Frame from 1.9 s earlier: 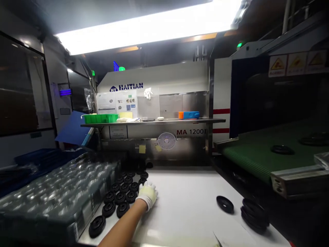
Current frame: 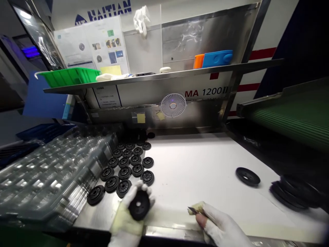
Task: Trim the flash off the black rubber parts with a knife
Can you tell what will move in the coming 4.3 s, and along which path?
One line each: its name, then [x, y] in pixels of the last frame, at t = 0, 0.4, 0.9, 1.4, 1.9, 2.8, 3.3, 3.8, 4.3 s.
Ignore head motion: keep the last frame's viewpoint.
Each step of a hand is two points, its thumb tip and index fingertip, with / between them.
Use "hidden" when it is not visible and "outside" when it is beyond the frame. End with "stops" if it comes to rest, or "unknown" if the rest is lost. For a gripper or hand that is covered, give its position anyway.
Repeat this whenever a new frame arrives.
utility knife: [196, 211] [190, 209] [183, 213] [185, 212] [180, 216] [179, 217] [182, 215] [184, 213] [186, 213]
round black rubber part: [139, 204] [176, 208] [175, 200] [174, 204] [172, 202] [169, 204] [171, 204] [172, 204] [174, 206]
left hand: [136, 188]/[138, 183] [172, 185]/[173, 186] [170, 182]/[169, 178] [170, 183]/[168, 182] [166, 184]/[165, 183] [163, 182]/[165, 182] [167, 182]/[166, 181] [168, 182]/[168, 182] [169, 185]/[170, 182]
right hand: [195, 213]/[198, 227] [194, 211]/[195, 222] [187, 216]/[187, 227] [188, 216]/[186, 222] [185, 218]/[182, 224] [183, 221]/[181, 228] [185, 219]/[183, 225] [188, 219]/[185, 223] [189, 219]/[185, 218]

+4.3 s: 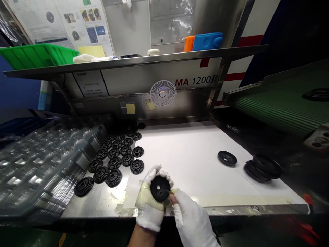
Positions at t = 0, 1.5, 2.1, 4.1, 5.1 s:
utility knife: [171, 193] [167, 200] [166, 200] [229, 165] [295, 81]
round black rubber part: [160, 188] [159, 188] [157, 187] [134, 184] hidden
left hand: [156, 171]/[157, 167] [156, 173]/[155, 166] [152, 170]/[151, 167] [142, 181]/[137, 168] unknown
right hand: [174, 197]/[170, 197] [170, 202]/[170, 210] [170, 202]/[168, 211] [229, 167]/[221, 164] [289, 89]/[297, 85]

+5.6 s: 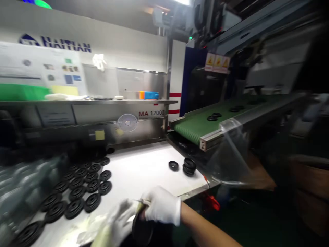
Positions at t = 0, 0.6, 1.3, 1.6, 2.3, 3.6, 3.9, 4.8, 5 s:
utility knife: [143, 202] [142, 199] [134, 197] [131, 199] [132, 196] [130, 199] [129, 199] [124, 201] [126, 200]
round black rubber part: [142, 228] [124, 210] [123, 197] [124, 188] [123, 188] [120, 189] [121, 189] [116, 188] [116, 190]
right hand: [143, 220]/[141, 218] [144, 201]/[144, 209] [138, 199]/[137, 206] [135, 199]/[133, 206] [134, 196]/[133, 203] [131, 199]/[130, 205] [132, 199]/[131, 205] [126, 202]/[126, 208] [130, 201]/[128, 207]

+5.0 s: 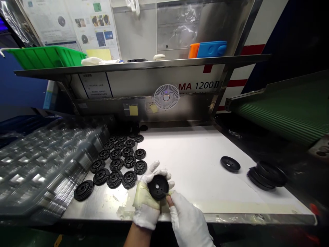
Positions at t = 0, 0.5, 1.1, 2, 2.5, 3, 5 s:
round black rubber part: [158, 187] [157, 187] [157, 188] [157, 189] [158, 190] [159, 191] [167, 192]
left hand: [156, 172]/[157, 164] [155, 171]/[157, 164] [153, 172]/[155, 167] [153, 171]/[154, 169] [154, 175]/[156, 168] [154, 174]/[152, 169] [159, 172]/[162, 170]

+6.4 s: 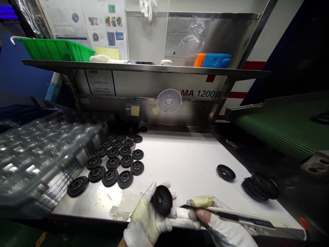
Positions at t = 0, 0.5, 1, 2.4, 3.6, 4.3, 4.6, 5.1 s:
utility knife: [229, 215] [216, 212] [213, 210] [207, 212] [203, 209] stops
round black rubber part: [162, 200] [164, 210] [166, 215] stops
left hand: [157, 185]/[168, 184] [157, 185]/[172, 193] [161, 190]/[176, 201] [162, 191]/[181, 221] [160, 192]/[183, 220] [160, 191]/[186, 216] [160, 192]/[186, 217] [161, 191]/[184, 220]
right hand: [194, 204]/[190, 201] [185, 207]/[185, 221] [187, 204]/[191, 231] [181, 205]/[185, 237] [177, 206]/[182, 232] [177, 205]/[182, 233] [178, 207]/[184, 236] [177, 206]/[182, 232]

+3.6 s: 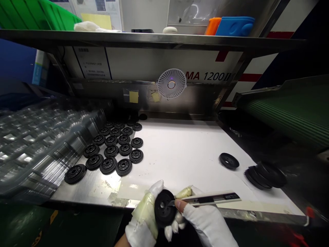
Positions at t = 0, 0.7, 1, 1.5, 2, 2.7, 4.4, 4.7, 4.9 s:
utility knife: [206, 200] [207, 201] [206, 200] [205, 199] [218, 204] [217, 211] [285, 189] [263, 174] [245, 162]
round black rubber part: [165, 207] [165, 206] [165, 208] [165, 206] [168, 198] [168, 201] hidden [158, 135] [157, 142]
left hand: [160, 180]/[183, 208] [160, 180]/[186, 204] [160, 180]/[186, 205] [160, 179]/[184, 207] [172, 201]/[169, 185] [174, 200]/[171, 192] unknown
right hand: [178, 196]/[182, 222] [178, 196]/[182, 224] [178, 198]/[184, 226] [178, 197]/[182, 222] [197, 192]/[204, 221] [182, 200]/[182, 207] [282, 164]/[265, 148] unknown

